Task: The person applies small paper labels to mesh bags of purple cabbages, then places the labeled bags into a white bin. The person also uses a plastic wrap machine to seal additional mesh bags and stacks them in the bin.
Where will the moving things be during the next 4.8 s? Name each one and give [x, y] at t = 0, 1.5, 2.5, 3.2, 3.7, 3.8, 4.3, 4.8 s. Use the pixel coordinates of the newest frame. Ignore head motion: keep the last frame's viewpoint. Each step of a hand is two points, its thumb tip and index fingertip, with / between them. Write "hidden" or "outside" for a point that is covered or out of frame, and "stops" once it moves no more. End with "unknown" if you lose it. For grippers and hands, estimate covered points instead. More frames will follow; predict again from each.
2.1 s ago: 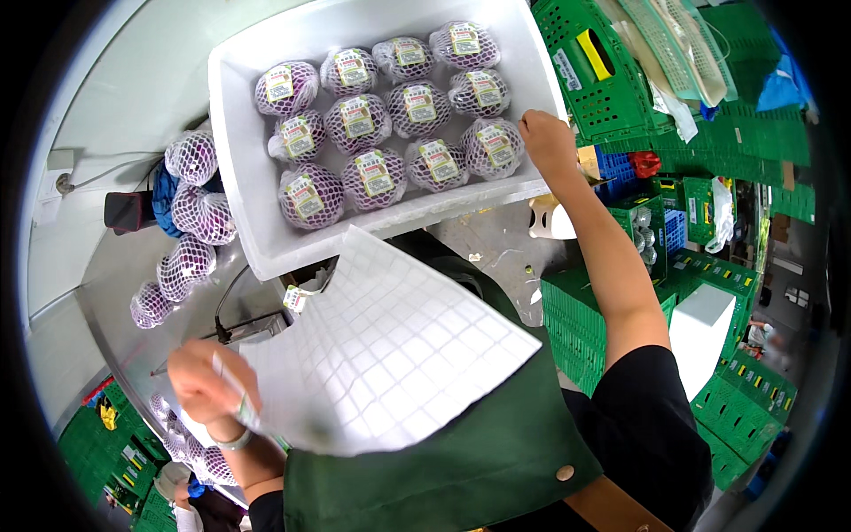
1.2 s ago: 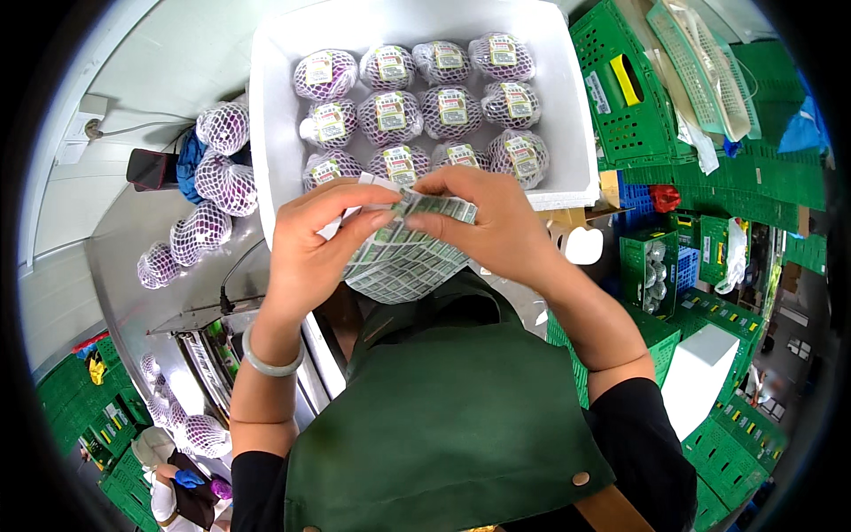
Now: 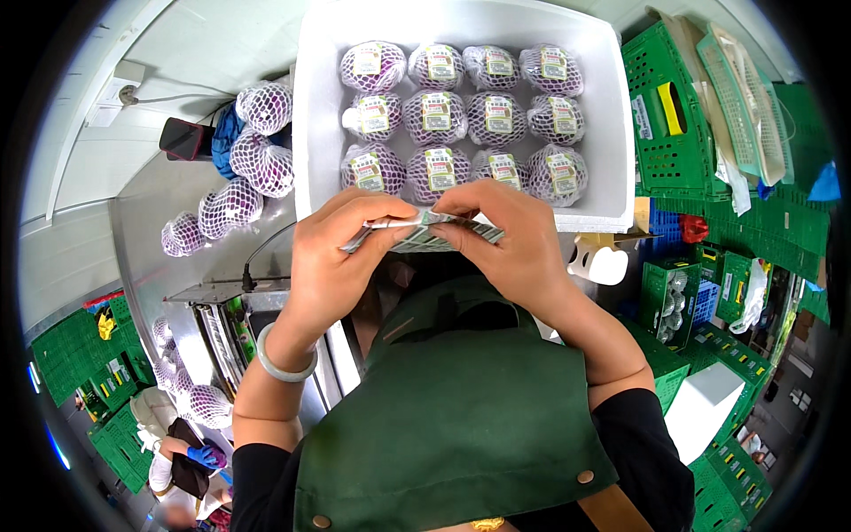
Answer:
sheet of small green labels: [423, 233] [473, 195] [448, 181] [400, 172] [422, 195] [451, 195] [463, 190] [465, 196]
left hand: [404, 226]/[408, 214] [422, 173]/[418, 179] [413, 164]/[409, 167] [388, 135]/[383, 119] [398, 162]/[392, 161] [399, 163]/[392, 163] [409, 159]/[403, 158] [414, 166]/[409, 165]
right hand: [441, 231]/[444, 210] [580, 108]/[588, 106] [576, 57]/[579, 50] [427, 148]/[431, 138] [445, 151]/[445, 139] [497, 104]/[496, 101] [520, 101]/[527, 101] [520, 99]/[522, 102]

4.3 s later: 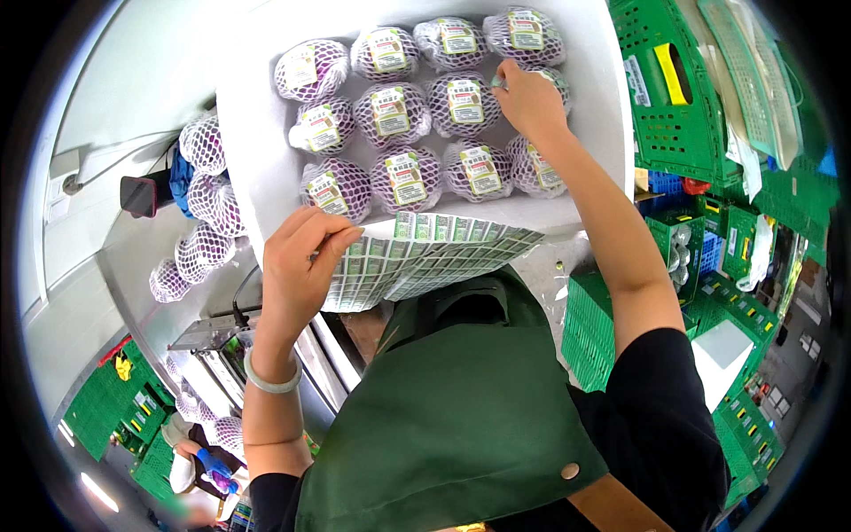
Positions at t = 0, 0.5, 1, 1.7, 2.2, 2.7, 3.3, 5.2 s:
sheet of small green labels: [423, 257] [426, 262] [412, 264] [425, 258] [394, 269] [417, 231] [436, 151] [402, 165]
left hand: [352, 232]/[344, 232] [360, 238]/[354, 237] [362, 231]/[356, 230] [362, 240]/[354, 238] [366, 233]/[358, 222] [386, 169]/[378, 167] [454, 52]/[454, 52] [379, 125]/[370, 106]
right hand: [491, 94]/[500, 91] [490, 90]/[493, 91] [421, 217]/[412, 205] [500, 147]/[500, 137] [415, 233]/[410, 214] [499, 76]/[494, 63] [494, 10]/[489, 6] [444, 146]/[447, 117]

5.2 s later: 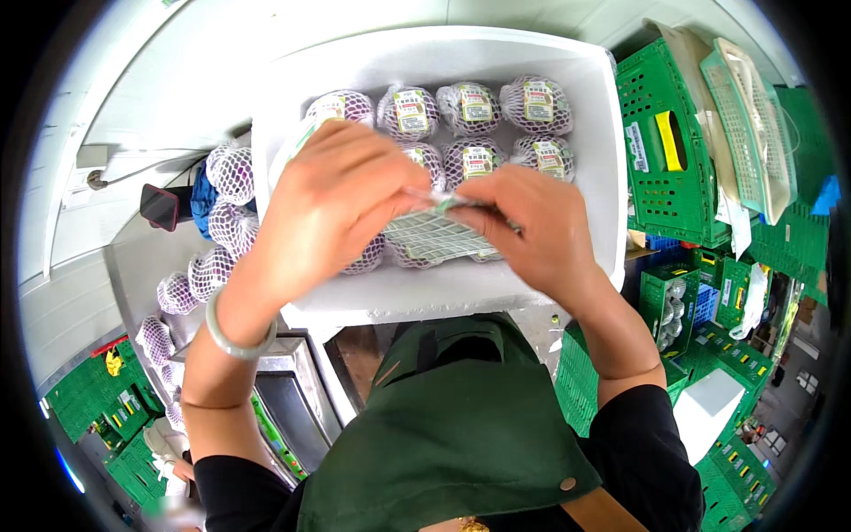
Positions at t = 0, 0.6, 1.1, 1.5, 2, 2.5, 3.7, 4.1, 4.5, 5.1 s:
sheet of small green labels: [428, 233] [298, 465] [346, 326] [351, 321] [361, 318] [367, 311] [372, 280] [365, 276] [342, 283] [327, 293]
left hand: [415, 201]/[411, 187] [285, 427]/[258, 426] [321, 278]/[316, 274] [329, 268]/[323, 262] [329, 270]/[323, 267] [332, 270]/[326, 271] [356, 249]/[351, 247] [350, 248]/[344, 246] [319, 248]/[313, 246] [302, 256]/[295, 256]
right hand: [460, 219]/[465, 196] [338, 420]/[314, 404] [450, 165]/[451, 164] [411, 190]/[413, 177] [402, 222]/[401, 216] [439, 219]/[442, 205] [438, 95]/[439, 92] [433, 91]/[439, 82] [373, 211]/[362, 194] [359, 122]/[365, 123]

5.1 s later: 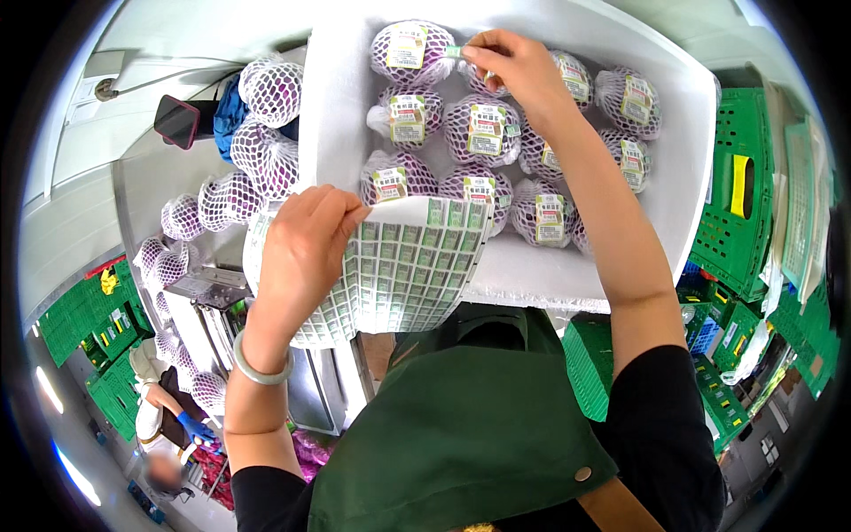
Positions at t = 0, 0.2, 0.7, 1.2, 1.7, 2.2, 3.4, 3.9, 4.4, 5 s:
sheet of small green labels: [386, 266] [388, 262] [368, 264] [370, 275] [375, 269] [371, 281] [337, 331] [273, 312] [509, 144] [819, 226]
left hand: [360, 211]/[350, 210] [362, 214]/[351, 212] [350, 200]/[341, 190] [366, 220]/[358, 218] [366, 224]/[357, 223] [359, 236]/[351, 234] [315, 313]/[305, 309] [164, 351]/[172, 343] [141, 199]/[173, 162] [393, 221]/[390, 190]
right hand: [462, 59]/[465, 62] [443, 43]/[456, 39] [412, 210]/[401, 184] [418, 192]/[419, 183] [445, 98]/[446, 86] [420, 229]/[413, 215] [396, 103]/[383, 64] [426, 143]/[413, 96] [649, 230]/[612, 175] [822, 281]/[817, 271]

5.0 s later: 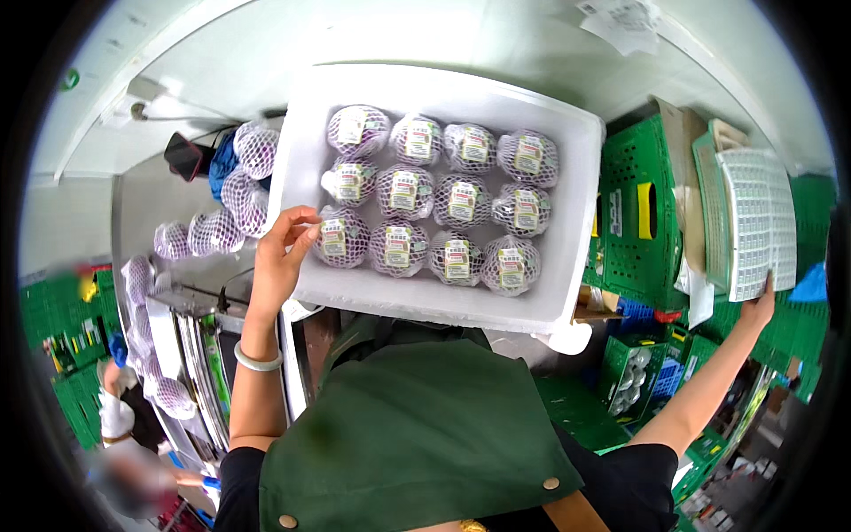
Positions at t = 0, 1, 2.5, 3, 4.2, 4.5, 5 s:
wrapped mesh pack of purple cabbages: [247, 202] [244, 212] [359, 125] [353, 128] [373, 124] stops
wrapped mesh pack of purple cabbages: [215, 233] [219, 238] [365, 184] [365, 187] [354, 177] [374, 182] [374, 182]
wrapped mesh pack of purple cabbages: [257, 149] [257, 149] [257, 149] [257, 149] [217, 170] [297, 230] [363, 250]
left hand: [313, 231]/[315, 213] [217, 225]/[222, 258] [362, 174]/[340, 206] [359, 192]/[338, 219] [194, 181]/[207, 169] [272, 260]/[248, 237] [331, 291]/[325, 268]
right hand: [770, 274]/[765, 268] [238, 241]/[248, 208] [366, 134]/[358, 94] [331, 173]/[330, 122] [358, 221]/[341, 168] [317, 293]/[326, 208] [383, 266]/[403, 240]

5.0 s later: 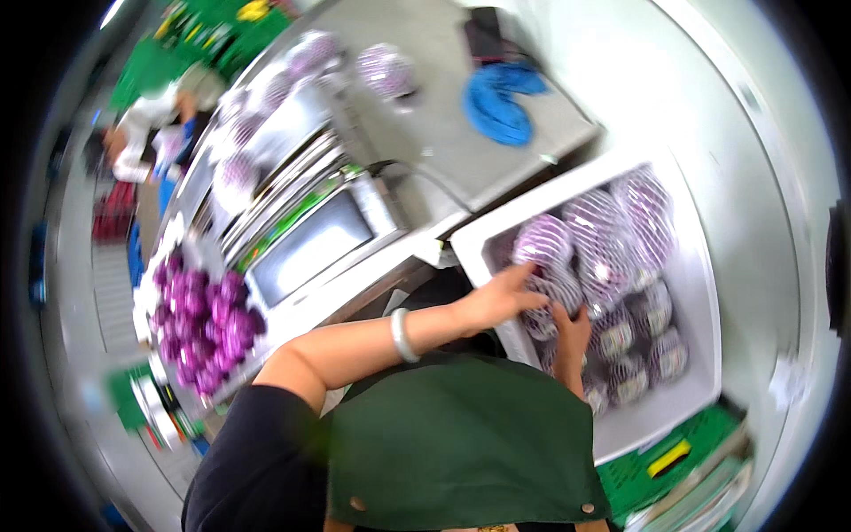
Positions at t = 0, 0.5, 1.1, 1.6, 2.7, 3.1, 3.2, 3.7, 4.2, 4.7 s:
wrapped mesh pack of purple cabbages: [387, 70] [387, 70] [387, 70] [382, 73] [628, 189] [686, 297] [684, 281] [657, 302] [657, 302] hidden
purple cabbage in loose mesh sleeve: [234, 182] [234, 182] [272, 137] [414, 134] [435, 123] [435, 123] [435, 123] [435, 123] [402, 137] [362, 121]
left hand: [541, 302]/[534, 266] [233, 220]/[212, 216] [254, 175]/[227, 143] [362, 54]/[347, 61] [575, 172]/[586, 121] [680, 297]/[677, 256] [675, 297]/[681, 251] [509, 236]/[525, 226] [216, 138]/[228, 132] [284, 53]/[278, 53]
right hand: [556, 306]/[574, 298] [499, 285]/[501, 277] [247, 151]/[278, 121] [398, 109]/[424, 102] [640, 233]/[685, 238] [695, 324]/[706, 328] [692, 309]/[707, 319] [675, 319]/[692, 319] [309, 123]/[310, 107] [305, 48]/[333, 39]

